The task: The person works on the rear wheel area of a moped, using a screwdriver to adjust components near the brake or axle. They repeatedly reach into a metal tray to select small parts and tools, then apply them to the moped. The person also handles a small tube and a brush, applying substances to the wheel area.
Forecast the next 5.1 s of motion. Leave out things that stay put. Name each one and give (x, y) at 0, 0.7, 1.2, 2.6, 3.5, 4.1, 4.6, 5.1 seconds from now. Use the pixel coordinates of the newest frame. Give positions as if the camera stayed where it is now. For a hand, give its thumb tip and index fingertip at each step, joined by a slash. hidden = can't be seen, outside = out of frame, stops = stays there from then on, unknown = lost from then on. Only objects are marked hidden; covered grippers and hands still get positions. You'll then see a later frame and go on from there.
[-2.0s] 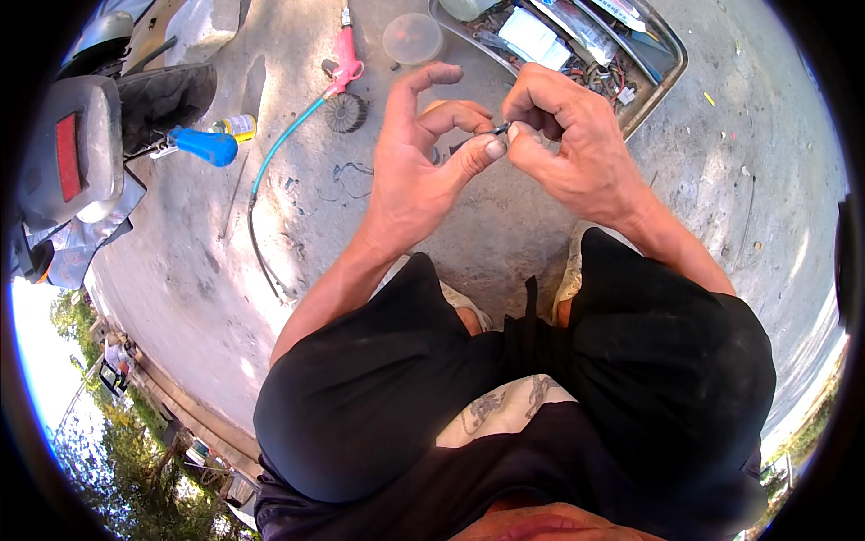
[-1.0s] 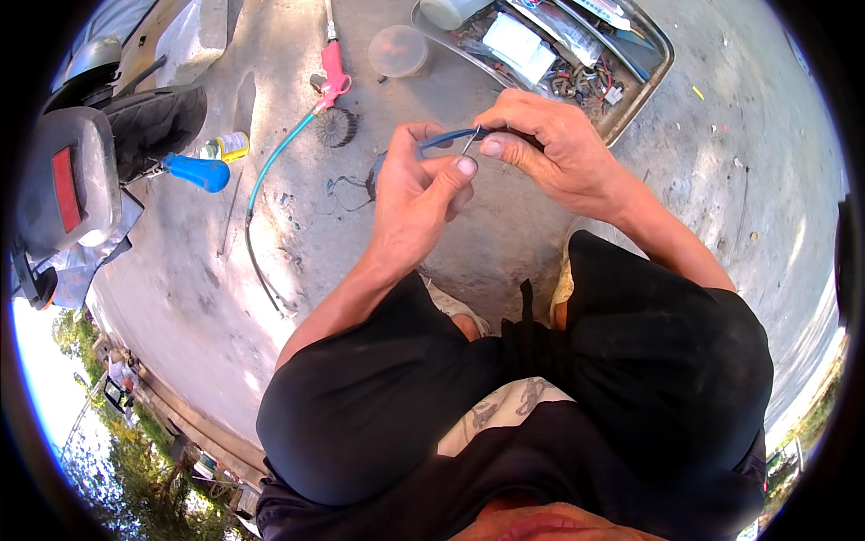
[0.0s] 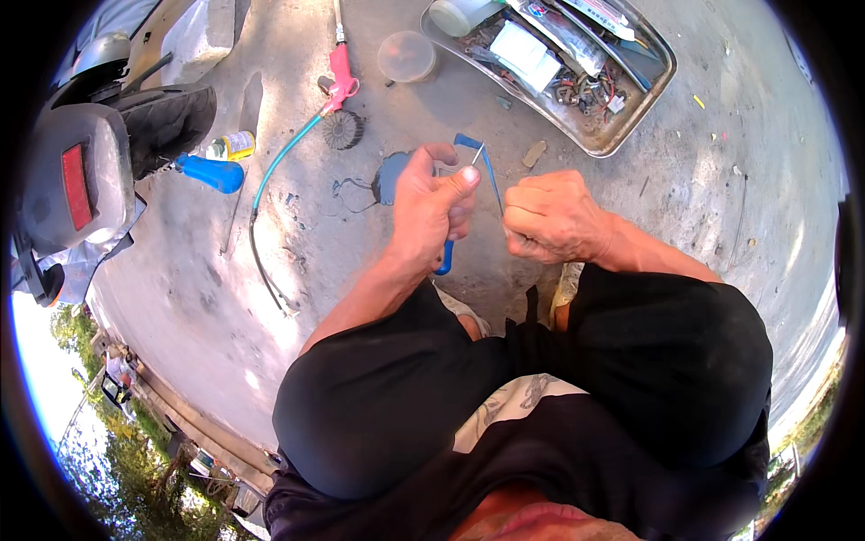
blue-handled tire plug needle tool: (447, 243) (458, 205) (448, 216) (385, 123) (317, 173) (281, 179) (304, 174) (292, 208)
blue and black rubber plug strip: (482, 153) (430, 94) (407, 107) (321, 145) hidden hidden (285, 179) (254, 205)
round pale glue can cap: (218, 147) (218, 147) hidden (264, 194) (230, 221) (231, 212) (222, 216) (229, 211)
left hand: (470, 168)/(454, 164) (432, 115)/(431, 115) (415, 130)/(417, 128) (309, 184)/(267, 165) (270, 203)/(244, 184) (267, 200)/(243, 181) (256, 203)/(232, 185) (260, 202)/(236, 184)
right hand: (523, 211)/(536, 207) (455, 206)/(447, 198) (446, 217)/(441, 210) (376, 135)/(383, 109) (321, 182)/(305, 164) (277, 186)/(281, 171) (288, 183)/(303, 170) (288, 210)/(284, 201)

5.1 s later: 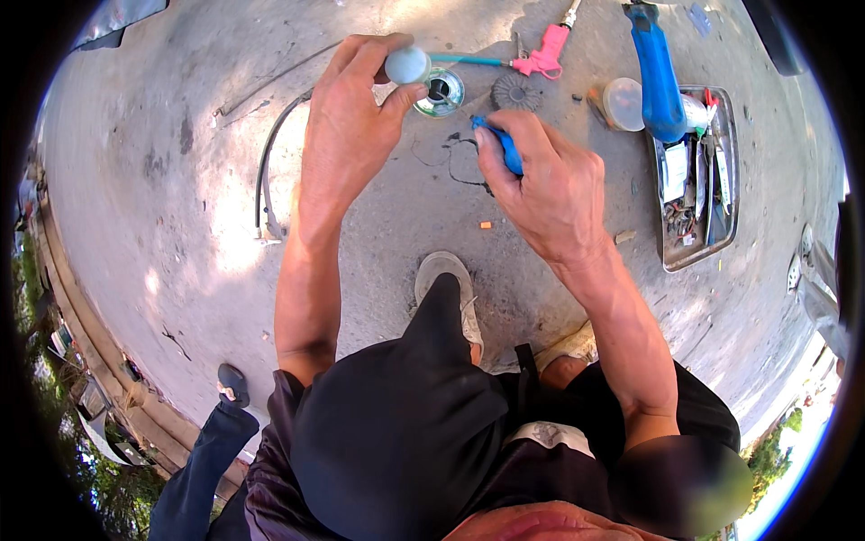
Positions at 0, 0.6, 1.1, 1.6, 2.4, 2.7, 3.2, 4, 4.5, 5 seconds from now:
blue-handled tire plug needle tool: (503, 145) (501, 161) (526, 156) (526, 158) (701, 182) (744, 201) (648, 158) (627, 100) (610, 46) outside
blue-handled tire reamer tool: (655, 74) (655, 74) (655, 74) (655, 74) (610, 64) (625, 222) hidden hidden (590, 330) (590, 330)
blue and black rubber plug strip: (439, 91) (443, 87) (452, 74) (455, 67) (748, 79) (726, 53) outside outside outside hidden
round pale glue can cap: (407, 65) (415, 81) (422, 84) stops
left hand: (416, 89)/(409, 42) (424, 104)/(415, 60) (432, 105)/(421, 64) (432, 108)/(427, 64) outside/(647, 46) (659, 254)/(654, 211) outside unknown
right hand: (486, 140)/(502, 130) (487, 157)/(501, 148) (518, 163)/(530, 139) (519, 164)/(525, 146) (716, 180)/(697, 159) (749, 203)/(746, 172) (624, 151)/(659, 114) (609, 136)/(648, 88) (588, 126)/(629, 64) (568, 71)/(602, 18)

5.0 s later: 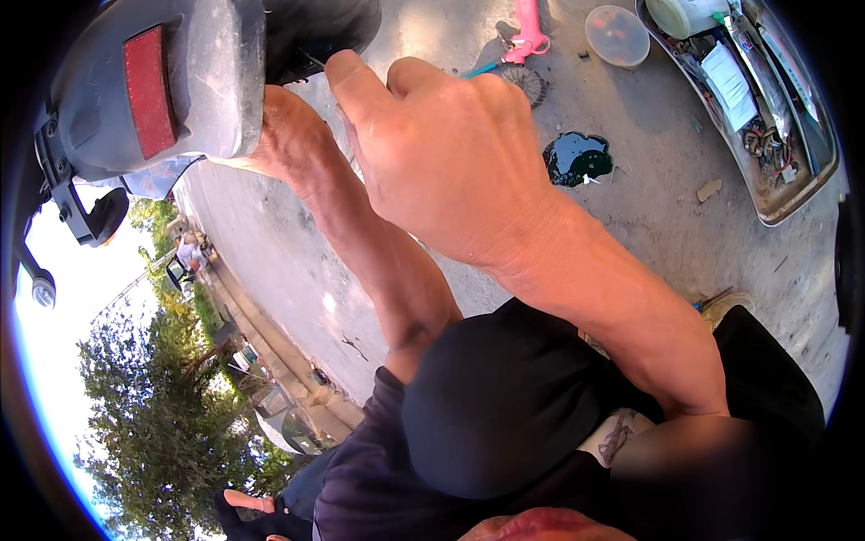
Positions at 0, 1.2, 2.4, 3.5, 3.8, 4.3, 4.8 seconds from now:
blue-handled tire plug needle tool: (328, 70) (363, 80) (398, 125) (376, 142) (377, 143) (376, 145) (395, 161)
left hand: (232, 83)/(212, 77) (213, 71)/(210, 63) (267, 42)/(253, 33) (308, 41)/(266, 45) (314, 46)/(260, 45) (244, 54)/(220, 39) (287, 42)/(245, 33)
right hand: (371, 141)/(369, 80) (328, 95)/(345, 71) (378, 141)/(395, 160) (369, 175)/(386, 177) (371, 172)/(388, 175) (377, 177)/(389, 177) (396, 194)/(395, 184)

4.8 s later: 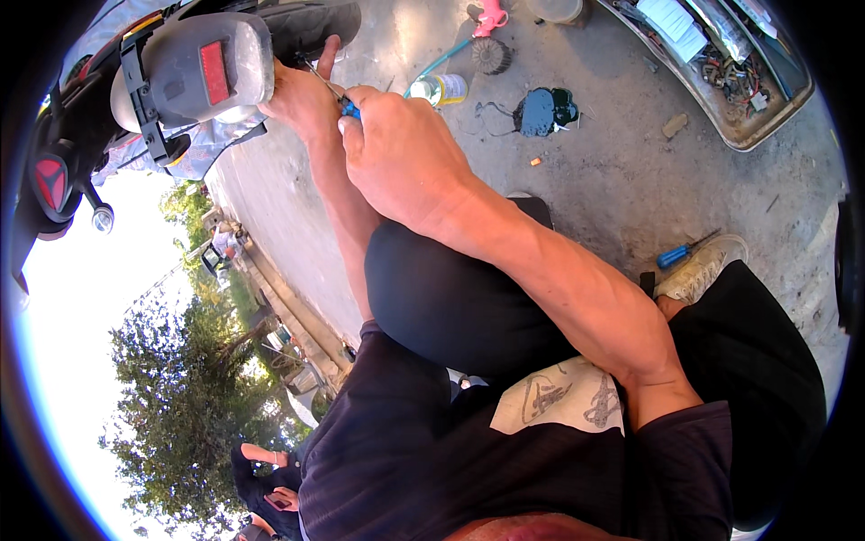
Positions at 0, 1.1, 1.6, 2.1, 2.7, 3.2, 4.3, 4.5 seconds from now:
blue-handled tire plug needle tool: (353, 110) (361, 115) (410, 85) (402, 63) stops
blue-handled tire reamer tool: (673, 256) (673, 256) (673, 256) (673, 256) (649, 219) (727, 65) (718, 39) (718, 39)
round translucent plastic tub: (556, 9) (556, 9) (556, 9) (556, 9) (556, 9) (556, 9) outside outside
metal tray of tools and parts: (708, 47) (708, 47) (708, 47) (708, 47) (708, 47) (708, 47) outside outside
left hand: (286, 47)/(258, 43) (262, 50)/(261, 41) (376, 96)/(372, 77) (583, 187)/(587, 178) (610, 210)/(615, 203) (602, 216)/(607, 207) (568, 12)/outside outside
right hand: (350, 126)/(356, 125) (354, 128)/(365, 125) (438, 110)/(439, 82) (707, 190)/(699, 182) (667, 231)/(665, 211) (745, 79)/(729, 31) (722, 83)/(723, 69) (732, 73)/(730, 51)

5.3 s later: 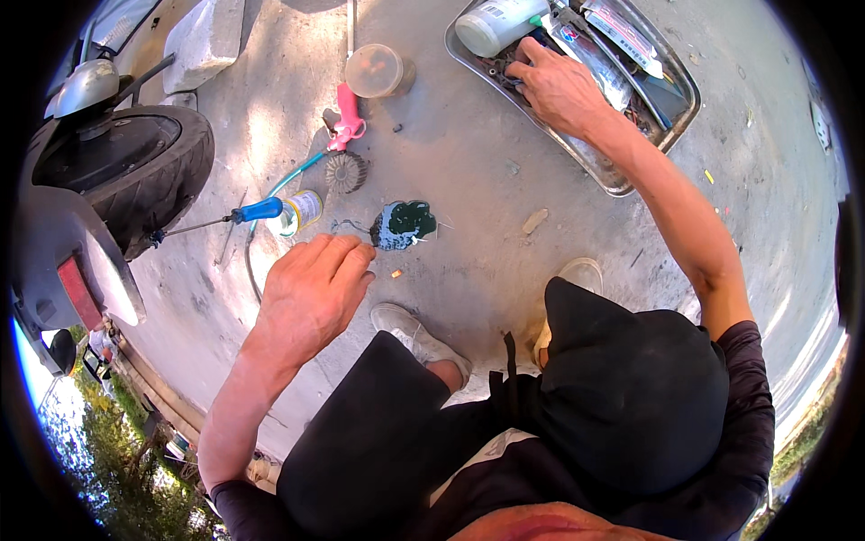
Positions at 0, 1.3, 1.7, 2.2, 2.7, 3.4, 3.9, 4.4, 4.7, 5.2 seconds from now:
white paper packet: hidden (589, 77) (600, 85) (575, 111) (570, 105) stops
thin metal cutting blade tool: hidden hidden hidden (540, 66) (284, 87) (200, 120) (172, 192) (160, 214) (161, 221) (164, 225)
left hand: (364, 281)/(369, 257) (530, 97)/(525, 83) (533, 94)/(536, 80) (511, 91)/(504, 78) (218, 213)/(206, 224) (183, 214)/(166, 241) (170, 231)/(158, 261) (170, 242)/(164, 261) stops
right hand: (529, 86)/(519, 73) (580, 78)/(576, 62) (594, 78)/(583, 55) (568, 89)/(550, 62) (311, 100)/(298, 83) (200, 141)/(180, 126) (205, 152)/(185, 139) (205, 168)/(195, 156) (210, 166)/(188, 165) (215, 174)/(182, 180)

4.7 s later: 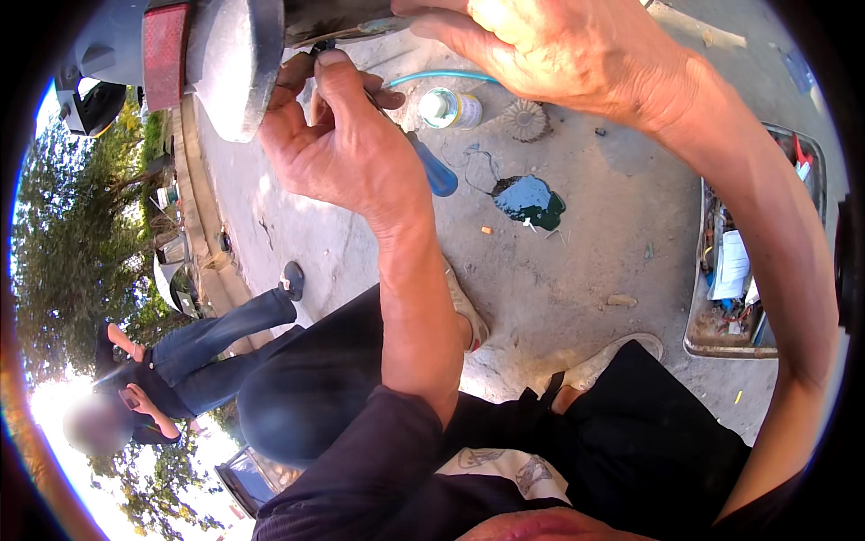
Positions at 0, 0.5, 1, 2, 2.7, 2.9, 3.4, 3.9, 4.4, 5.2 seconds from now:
blue-handled tire plug needle tool: (432, 166) (432, 166) (433, 150) (403, 220) (401, 227) (326, 91) (347, 71) (355, 123) (347, 231) (351, 68)
thin metal cutting blade tool: (358, 31) (353, 37) (381, 27) hidden hidden hidden hidden hidden hidden hidden
left hand: (332, 59)/(308, 62) (336, 57)/(317, 68) (346, 67)/(341, 72) (343, 85)/(368, 58) (347, 76)/(375, 80) (366, 73)/(378, 81) (374, 69)/(376, 77) (373, 74)/(364, 83) (372, 82)/(360, 88) (376, 73)/(391, 82)
right hand: (470, 29)/(449, 5) (463, 38)/(422, 11) (482, 22)/(445, 1) outside (460, 10)/(432, 2) (457, 17)/(432, 6) (443, 28)/(434, 16) (415, 43)/(412, 20) (420, 39)/(360, 24) (440, 23)/(399, 7)

